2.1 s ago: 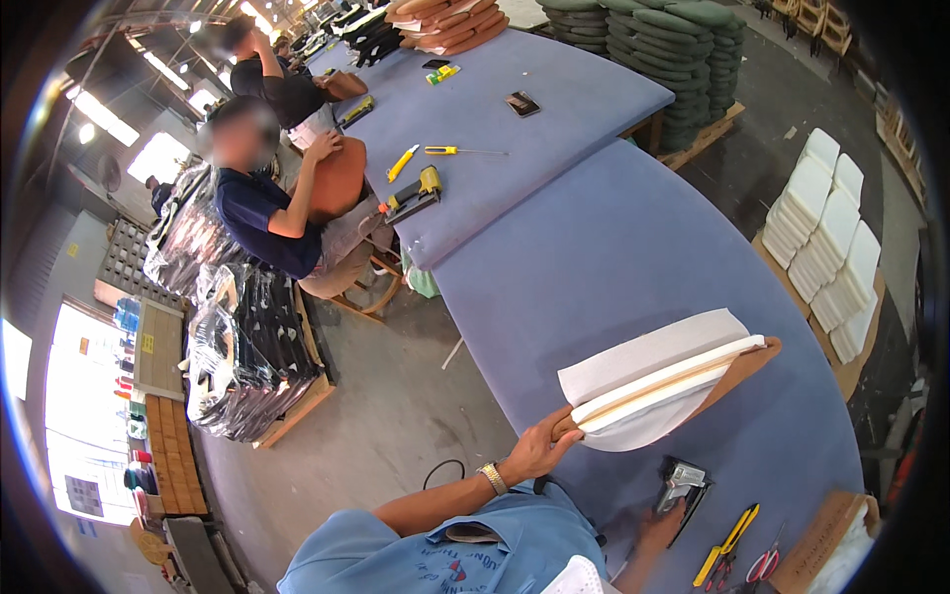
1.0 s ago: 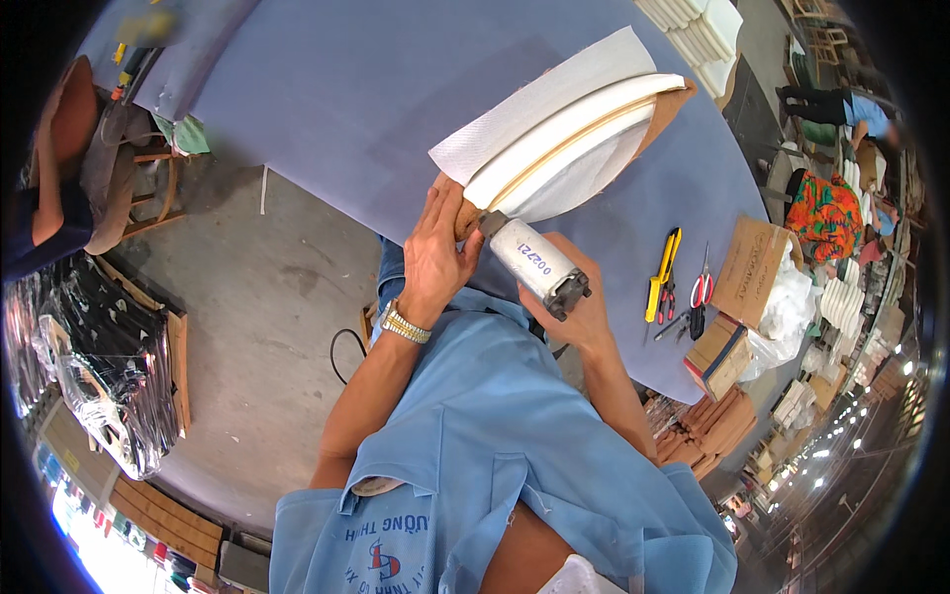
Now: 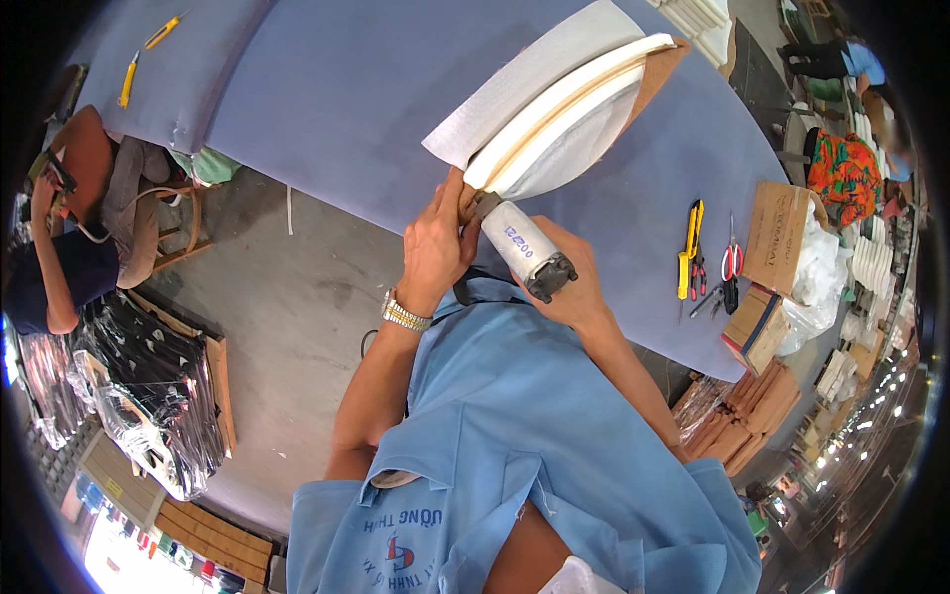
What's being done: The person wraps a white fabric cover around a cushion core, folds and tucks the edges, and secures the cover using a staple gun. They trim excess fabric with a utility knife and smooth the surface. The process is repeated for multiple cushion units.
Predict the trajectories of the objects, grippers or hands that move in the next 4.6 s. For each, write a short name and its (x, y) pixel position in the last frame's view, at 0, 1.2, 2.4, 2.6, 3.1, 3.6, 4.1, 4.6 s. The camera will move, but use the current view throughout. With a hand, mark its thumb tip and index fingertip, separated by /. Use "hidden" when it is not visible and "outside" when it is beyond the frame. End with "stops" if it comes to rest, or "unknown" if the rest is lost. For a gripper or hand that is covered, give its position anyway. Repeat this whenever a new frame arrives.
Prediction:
brown cushion with white fabric flaps: (557, 111) (566, 133) (519, 174) (511, 130) (537, 96) (550, 160) (565, 168) (572, 167)
silver pneumatic staple gun: (522, 247) (522, 268) (604, 265) stops
left hand: (468, 221)/(455, 166) (482, 238)/(456, 179) (410, 165)/(488, 112) (450, 103)/(415, 6) (540, 106)/(519, 102) (557, 130)/(537, 141) (597, 98)/(583, 69) (621, 65)/(613, 55)
right hand: (509, 266)/(514, 230) (508, 291)/(513, 252) (575, 180)/(582, 117) (588, 170)/(575, 148) (593, 140)/(575, 148) (586, 172)/(573, 188) (621, 119)/(621, 116) (659, 240)/(678, 233)

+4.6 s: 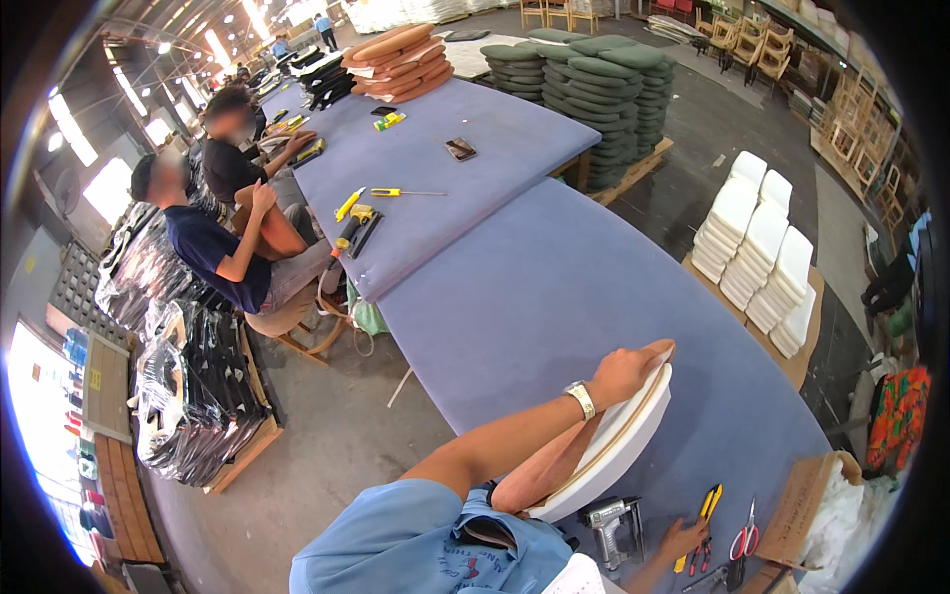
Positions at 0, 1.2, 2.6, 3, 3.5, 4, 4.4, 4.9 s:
yellow utility knife: (707, 509) (704, 501) (665, 404) (665, 408) (660, 408) (652, 414) (665, 417) (676, 419)
left hand: (657, 363)/(658, 355) (615, 360)/(620, 343) (649, 360)/(645, 358) (650, 361)/(645, 360) (651, 359)/(646, 359) (648, 355)/(645, 356) (629, 332)/(625, 332) (633, 331)/(631, 325)
right hand: (682, 520)/(702, 515) (688, 497)/(702, 493) (666, 383)/(677, 373) (666, 387)/(674, 377) (663, 388)/(670, 382) (656, 396)/(664, 389) (668, 396)/(680, 392) (678, 396)/(688, 390)

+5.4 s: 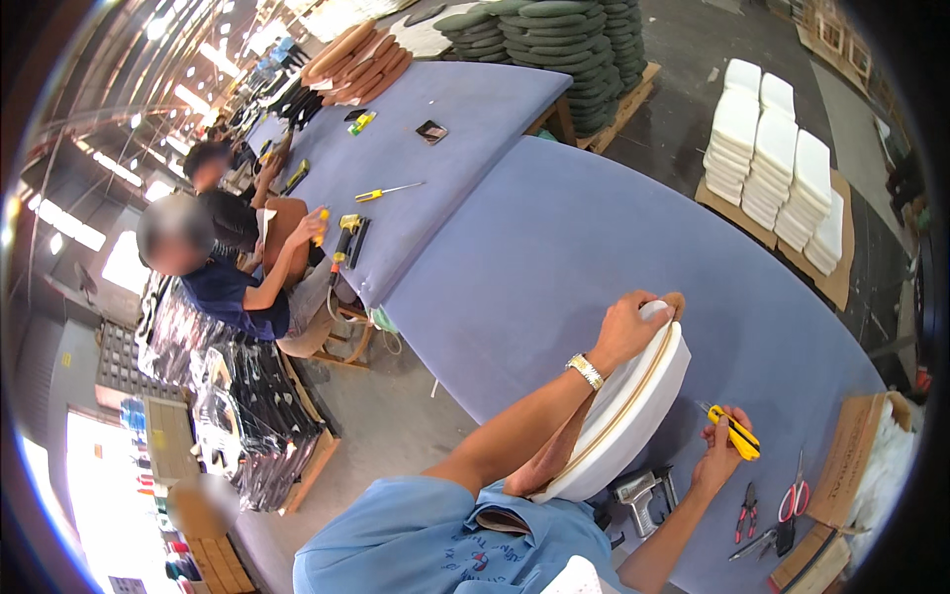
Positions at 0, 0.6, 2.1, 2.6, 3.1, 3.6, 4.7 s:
brown cushion with white fabric flaps: (620, 404) (630, 409) (593, 444) (590, 444) (590, 464) (596, 460) (587, 453)
yellow utility knife: (733, 432) (715, 431) (649, 448) (641, 449) (651, 449) (654, 441) (625, 447)
left hand: (665, 310)/(653, 302) (639, 427)/(645, 354) (639, 366)/(643, 362) (636, 366)/(640, 361) (654, 387)/(662, 374) (658, 387)/(665, 378) (643, 384)/(647, 375)
right hand: (729, 419)/(737, 410) (712, 419)/(719, 408) (643, 416)/(659, 405) (638, 416)/(655, 409) (648, 424)/(665, 411) (649, 431)/(665, 407) (638, 418)/(647, 418)

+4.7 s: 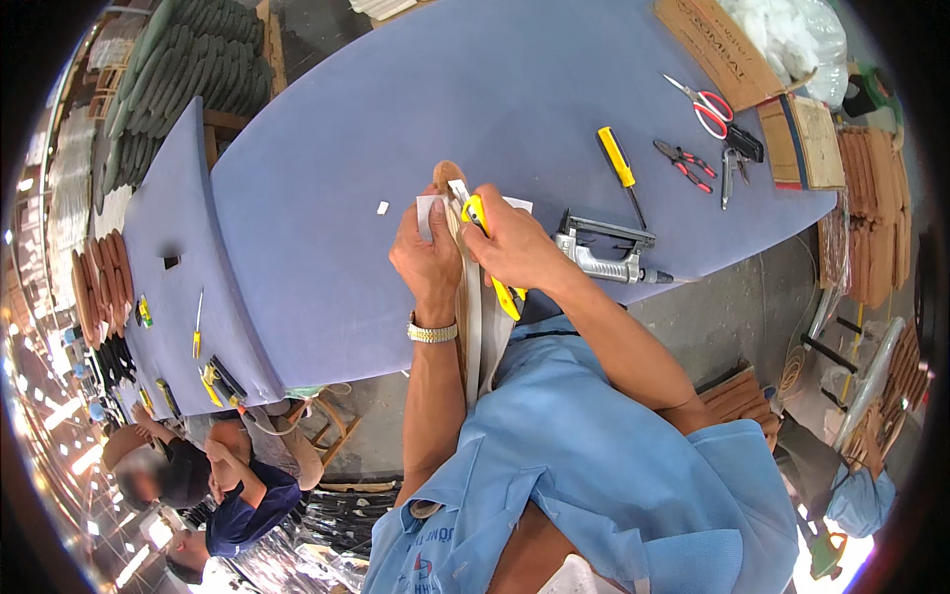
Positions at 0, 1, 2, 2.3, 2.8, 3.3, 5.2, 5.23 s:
yellow utility knife: (491, 255) (491, 248) (491, 252) (490, 255) (493, 261) (487, 267) (585, 153) (585, 153)
left hand: (436, 201)/(433, 191) (435, 200)/(432, 191) (442, 199)/(438, 190) (441, 199)/(439, 188) (446, 198)/(444, 195) (461, 217)/(451, 196) (442, 211)/(438, 202) (444, 210)/(439, 201)
right hand: (465, 228)/(477, 215) (469, 222)/(482, 212) (472, 234)/(480, 183) (469, 230)/(483, 215) (477, 245)/(491, 192) (472, 249)/(488, 207) (459, 203)/(457, 170) (460, 201)/(457, 168)

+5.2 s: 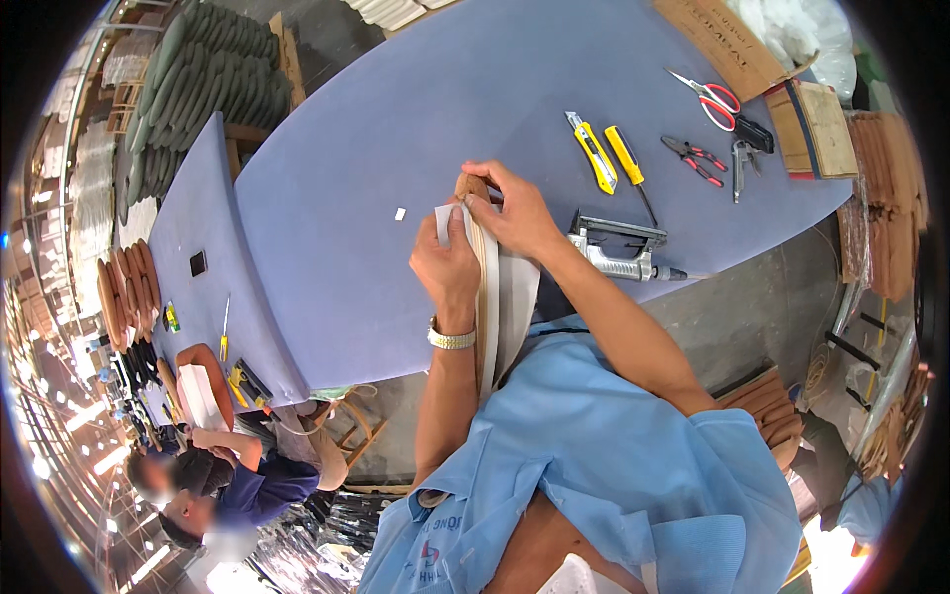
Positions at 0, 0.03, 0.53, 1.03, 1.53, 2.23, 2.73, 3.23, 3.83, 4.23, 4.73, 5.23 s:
brown cushion with white fabric flaps: (493, 290) (493, 288) (503, 277) (499, 264) (500, 269) (516, 279) (487, 262) (500, 263) (503, 256) (506, 249) stops
silver pneumatic staple gun: (616, 251) (616, 251) (616, 251) (616, 251) (616, 251) (616, 251) (616, 251) (614, 249) (561, 193) (540, 196) stops
left hand: (453, 209)/(450, 200) (454, 208)/(451, 199) (480, 215)/(477, 201) (498, 218)/(494, 198) (453, 149)/(467, 145) (493, 184)/(486, 152) (481, 212)/(444, 173) (488, 205)/(450, 169) (492, 207)/(460, 164) (494, 210)/(466, 166) stops
right hand: (469, 201)/(467, 169) (470, 198)/(467, 168) (491, 178)/(477, 166) (483, 179)/(481, 163) (495, 158)/(492, 145) (494, 170)/(492, 152) (547, 239)/(552, 201) (603, 278)/(583, 230) (556, 223)/(536, 165) (539, 219)/(515, 165) (537, 216)/(510, 164) (539, 219)/(505, 164)

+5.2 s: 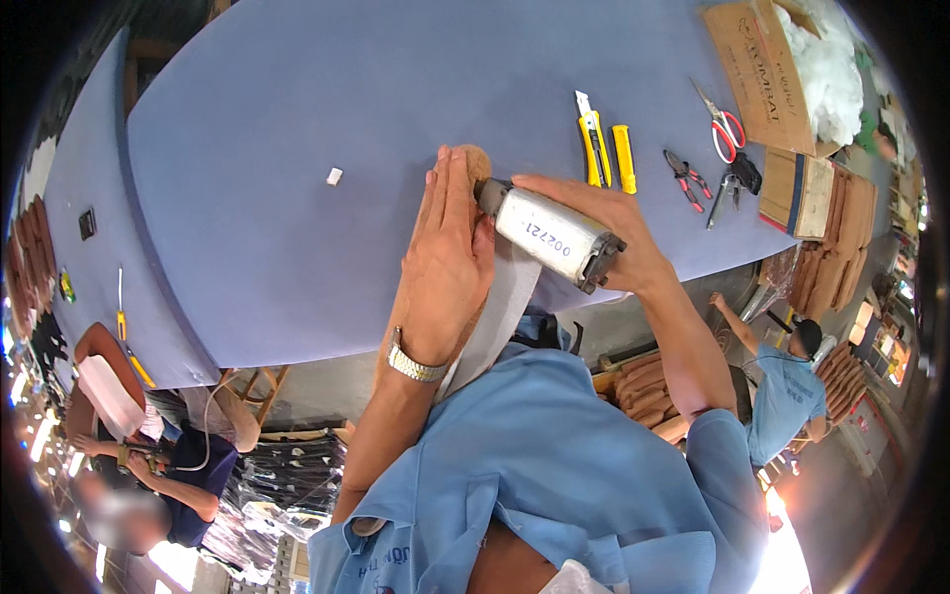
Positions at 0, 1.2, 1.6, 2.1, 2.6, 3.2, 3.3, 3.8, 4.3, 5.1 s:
brown cushion with white fabric flaps: (496, 279) (470, 274) (464, 273) (464, 273) (464, 272) (450, 276) (448, 275) (443, 279) (447, 282) (472, 304)
silver pneumatic staple gun: (549, 233) (534, 229) (528, 228) (525, 228) (518, 225) (496, 213) (495, 212) (491, 208) (574, 243) (567, 301)
left hand: (471, 224)/(452, 151) (456, 216)/(431, 143) (447, 214)/(422, 142) (448, 216)/(421, 142) (444, 219)/(419, 144) (430, 212)/(405, 142) (429, 212)/(404, 142) (426, 208)/(402, 142) (446, 203)/(406, 145) (484, 234)/(433, 179)
right hand: (544, 255)/(521, 177) (527, 247)/(507, 172) (519, 247)/(499, 171) (514, 247)/(495, 172) (512, 243)/(486, 171) (494, 236)/(463, 161) (492, 239)/(463, 160) (492, 239)/(459, 167) (556, 260)/(564, 195) (507, 218)/(481, 172)

